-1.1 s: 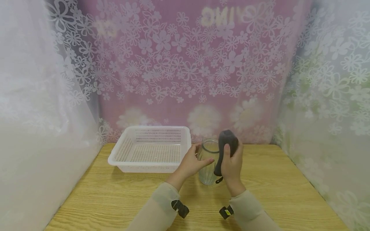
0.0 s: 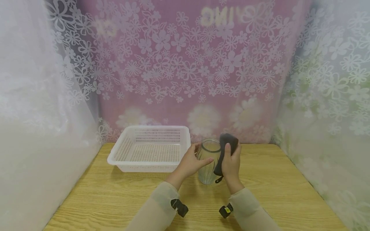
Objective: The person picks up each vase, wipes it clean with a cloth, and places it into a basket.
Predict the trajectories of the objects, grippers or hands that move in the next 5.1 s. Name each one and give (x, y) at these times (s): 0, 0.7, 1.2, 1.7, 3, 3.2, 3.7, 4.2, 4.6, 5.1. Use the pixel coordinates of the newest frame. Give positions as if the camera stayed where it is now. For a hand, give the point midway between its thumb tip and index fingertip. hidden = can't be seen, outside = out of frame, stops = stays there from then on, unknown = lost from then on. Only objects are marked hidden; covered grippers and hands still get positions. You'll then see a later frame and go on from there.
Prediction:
dark gray and yellow cloth: (225, 155) (225, 158) (223, 164) (222, 166) (224, 167) (226, 165) (235, 158) (245, 154) (249, 154) (253, 157)
right hand: (234, 141) (237, 144) (235, 149) (232, 152) (233, 151) (234, 150) (242, 141) (250, 138) (252, 137) (253, 140)

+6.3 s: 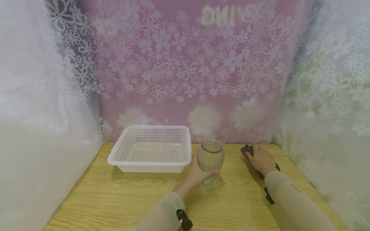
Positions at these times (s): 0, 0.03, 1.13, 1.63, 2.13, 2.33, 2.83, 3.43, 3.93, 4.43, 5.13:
clear ribbed glass vase: (210, 162) (210, 162) (211, 163) (211, 164) (211, 165) (210, 165) (210, 162) (205, 154) (197, 147) (186, 141) (174, 136)
dark gray and yellow cloth: (258, 162) (258, 162) (259, 168) stops
left hand: (211, 158) (211, 158) (213, 160) (213, 161) (213, 161) (213, 161) (212, 158) (206, 152) (199, 145) (190, 140) (177, 135)
right hand: (252, 148) (253, 148) (252, 155) (251, 157) (251, 157) (252, 157) (253, 155) (248, 153) (238, 151) (228, 148) (214, 146)

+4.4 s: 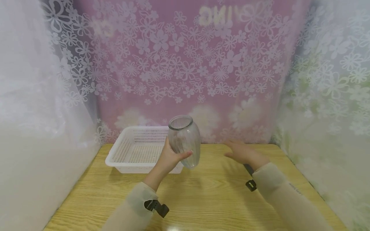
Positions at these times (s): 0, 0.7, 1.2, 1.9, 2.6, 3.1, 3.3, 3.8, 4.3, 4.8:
clear ribbed glass vase: (185, 142) (173, 136) (162, 137) (154, 137) (146, 137) (145, 136) (144, 137) (143, 136) (142, 136) (144, 139)
left hand: (188, 141) (176, 136) (165, 136) (157, 137) (150, 136) (148, 136) stops
right hand: (226, 148) (213, 146) (204, 148) (193, 150) (183, 152) (178, 154) (177, 154) stops

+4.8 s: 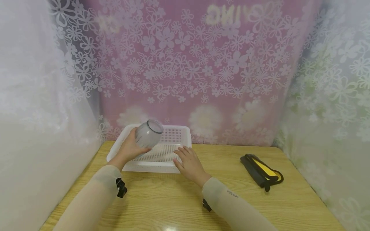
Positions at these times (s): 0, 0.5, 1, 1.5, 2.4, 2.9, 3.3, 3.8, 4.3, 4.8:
clear ribbed glass vase: (146, 137) (148, 142) (149, 147) stops
left hand: (149, 137) (150, 141) (153, 146) (155, 149) (156, 149) (155, 149) (155, 147) (155, 147) (156, 145) (159, 145)

